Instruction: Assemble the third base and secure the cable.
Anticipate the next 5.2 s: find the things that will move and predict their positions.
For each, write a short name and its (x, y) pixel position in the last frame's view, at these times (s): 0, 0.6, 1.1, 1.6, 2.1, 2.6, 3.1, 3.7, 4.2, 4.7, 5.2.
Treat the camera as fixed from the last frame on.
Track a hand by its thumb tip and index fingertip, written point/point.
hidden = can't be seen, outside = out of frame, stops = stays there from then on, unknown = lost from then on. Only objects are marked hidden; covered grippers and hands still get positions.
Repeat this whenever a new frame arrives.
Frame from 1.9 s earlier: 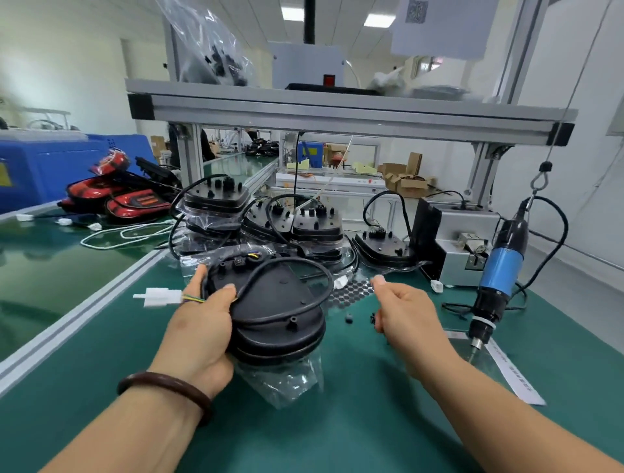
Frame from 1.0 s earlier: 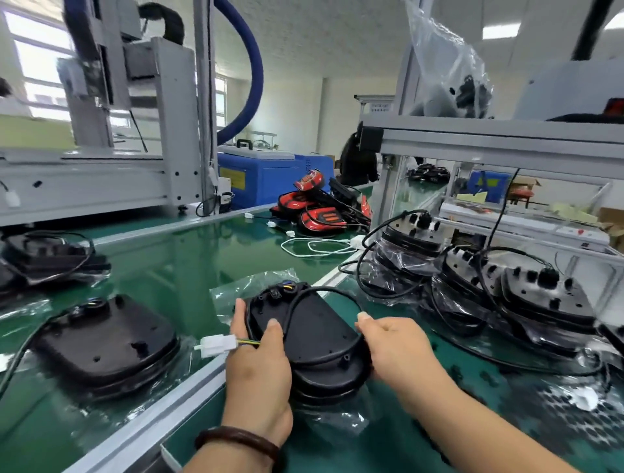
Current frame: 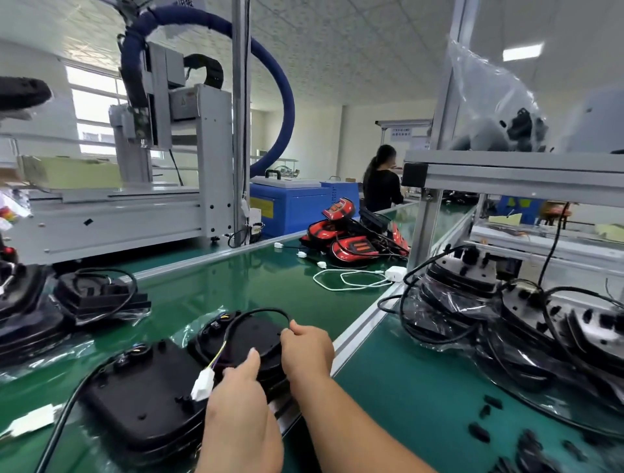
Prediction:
black plastic base with cable: (244, 346) (294, 345) hidden hidden hidden hidden hidden hidden hidden hidden hidden
black plastic base with cable: (595, 336) (595, 336) (619, 343) outside outside outside outside outside outside outside outside
left hand: (260, 370)/(242, 337) (488, 336)/(487, 295) (569, 342)/(537, 331) (591, 331)/(616, 341) outside outside outside outside outside outside outside
right hand: (289, 329)/(287, 321) (547, 308)/(538, 337) outside outside outside unknown

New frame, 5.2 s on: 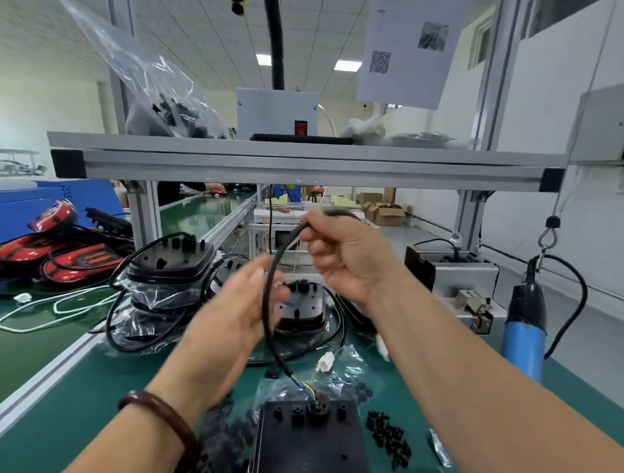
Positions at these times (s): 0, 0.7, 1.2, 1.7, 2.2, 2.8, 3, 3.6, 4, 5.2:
black plastic base with cable: (310, 444) (310, 444) (310, 444) (310, 444) (310, 444) (310, 444) (310, 444) (310, 444) outside (324, 470)
left hand: (267, 271)/(284, 256) (234, 271)/(233, 236) (301, 234)/(296, 237) (333, 220)/(325, 219) (301, 361)/(305, 353) (319, 375)/(334, 364) (313, 368)/(317, 364) (313, 374)/(318, 372) (299, 411)/(319, 389) (305, 429)/(319, 383)
right hand: (302, 214)/(304, 225) (329, 251)/(320, 257) (355, 231)/(362, 244) (411, 226)/(416, 232) (374, 291)/(371, 293) (314, 397)/(316, 397) (312, 406)/(319, 403) (312, 407)/(319, 407) (351, 338)/(374, 323) (273, 378)/(267, 366)

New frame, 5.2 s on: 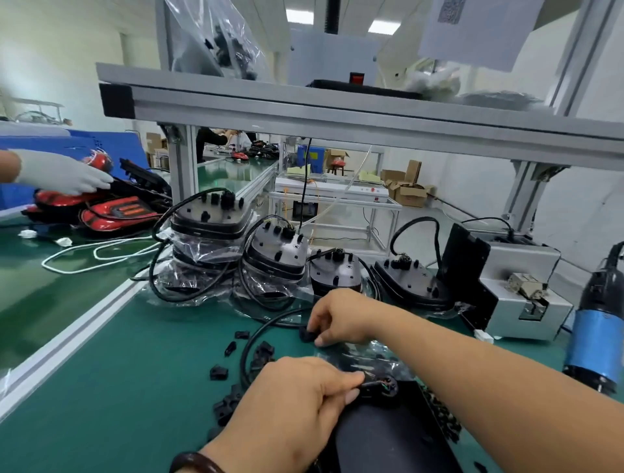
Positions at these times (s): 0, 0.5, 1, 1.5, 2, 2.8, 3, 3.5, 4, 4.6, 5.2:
black plastic base with cable: (390, 437) (393, 458) (393, 458) (393, 458) (393, 458) (393, 458) (393, 458) (393, 458) (393, 458) outside outside
small black cable clamp: (308, 335) (320, 328) (337, 319) (339, 314) (342, 311) (348, 316) (349, 319) (346, 329) (350, 345) (363, 375) (368, 388)
left hand: (365, 394)/(383, 351) (346, 355)/(357, 334) (329, 323)/(341, 307) (333, 327)/(344, 304) (337, 316)/(350, 320) (341, 321)/(357, 320) (342, 323)/(357, 324) (341, 328)/(353, 332) (346, 341)/(345, 350) (360, 382)/(356, 383) (357, 375)/(357, 367)
right hand: (313, 341)/(306, 329) (318, 325)/(318, 324) (337, 327)/(337, 321) (342, 321)/(342, 310) (349, 315)/(338, 309) (352, 312)/(346, 314) (352, 315)/(346, 317) (352, 324)/(342, 323) (344, 334)/(345, 338) (359, 368)/(364, 371) (358, 375)/(367, 376)

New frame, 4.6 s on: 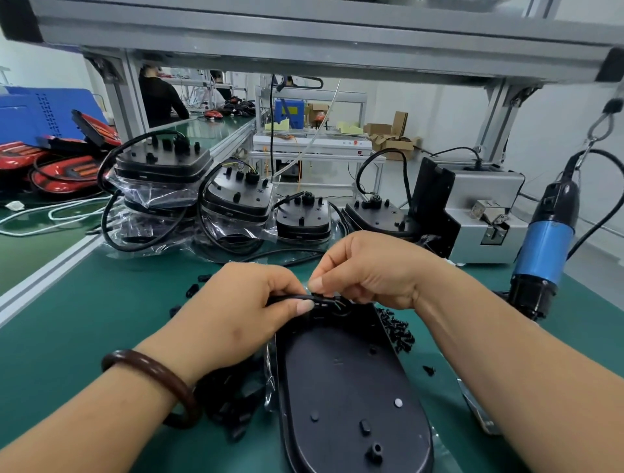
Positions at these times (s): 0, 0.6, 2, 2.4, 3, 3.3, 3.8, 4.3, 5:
small black cable clamp: (316, 297) (321, 309) (324, 308) (324, 309) (317, 302) (314, 304) (316, 303) (317, 306) (299, 309)
small black screw: hidden hidden (384, 318) (364, 272) (318, 298) (317, 299) (315, 300) (314, 298) (313, 305)
left hand: (312, 303)/(308, 305) (310, 298)/(308, 290) (334, 322)/(326, 293) (334, 317)/(326, 284) (331, 312)/(313, 296) (332, 314)/(312, 298) (310, 307)/(313, 302) (311, 302)/(310, 302) (313, 323)/(316, 291)
right hand: (313, 292)/(315, 293) (312, 299)/(319, 298) (378, 311)/(383, 312) (360, 263)/(363, 273) (315, 286)/(320, 293) (313, 300)/(317, 300) (314, 293)/(313, 298) (315, 293)/(310, 295) (326, 303)/(318, 307)

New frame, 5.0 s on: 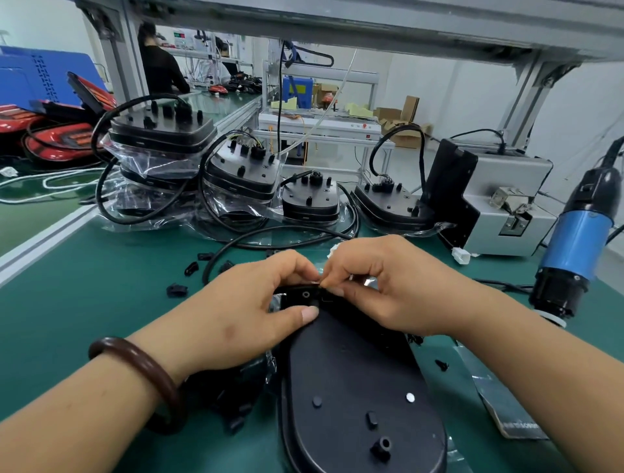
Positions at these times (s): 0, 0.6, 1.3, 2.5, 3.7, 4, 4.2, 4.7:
small black cable clamp: (306, 294) (308, 300) (324, 297) (323, 299) (331, 297) stops
small black screw: (321, 291) (324, 301) hidden (328, 298) stops
left hand: (321, 310)/(326, 276) (326, 318)/(332, 272) (334, 314)/(357, 287) (334, 311)/(350, 282) (339, 312)/(340, 291) (338, 309)/(346, 290) (338, 308)/(346, 291) (336, 312)/(353, 285)
right hand: (335, 289)/(327, 293) (337, 304)/(341, 308) (336, 300)/(343, 312) (338, 304)/(334, 305) (347, 299)/(343, 294) (346, 297)/(346, 299) (346, 297)/(346, 299) (347, 291)/(345, 293)

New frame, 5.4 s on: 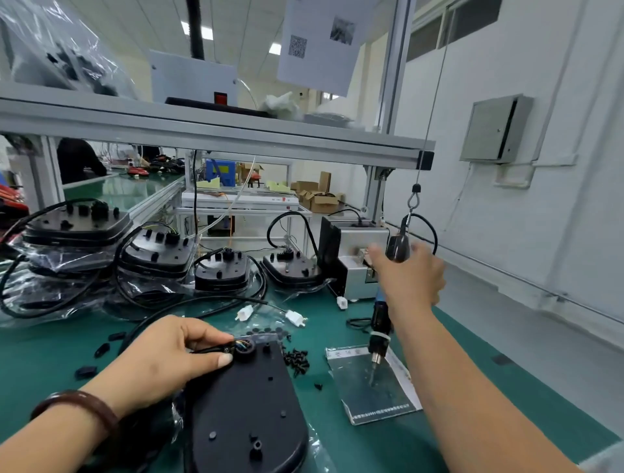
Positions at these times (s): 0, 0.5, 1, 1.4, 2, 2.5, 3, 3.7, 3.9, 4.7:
black plastic base with cable: (244, 408) (247, 413) (255, 412) (258, 413) (251, 406) (248, 406) (247, 407) (245, 409) (242, 400) (245, 404)
blue and black electric screwdriver: (389, 288) (391, 257) (260, 224) (261, 225) (232, 226) (231, 228) (233, 229) (236, 230) (265, 213) (363, 267)
left hand: (228, 364)/(231, 348) (230, 357)/(234, 340) (233, 355)/(235, 339) (232, 354)/(237, 338) (232, 358)/(233, 340) (234, 356)/(237, 337) (235, 360)/(237, 342) (235, 361)/(239, 339) (236, 360)/(245, 323) (235, 366)/(242, 345)
right hand: (371, 245)/(400, 250) (360, 251)/(372, 256) (225, 219)/(246, 213) (224, 221)/(244, 215) (194, 234)/(206, 211) (197, 242)/(195, 213) (199, 246)/(197, 216) (199, 248)/(193, 206) (231, 220)/(234, 194) (342, 260)/(349, 260)

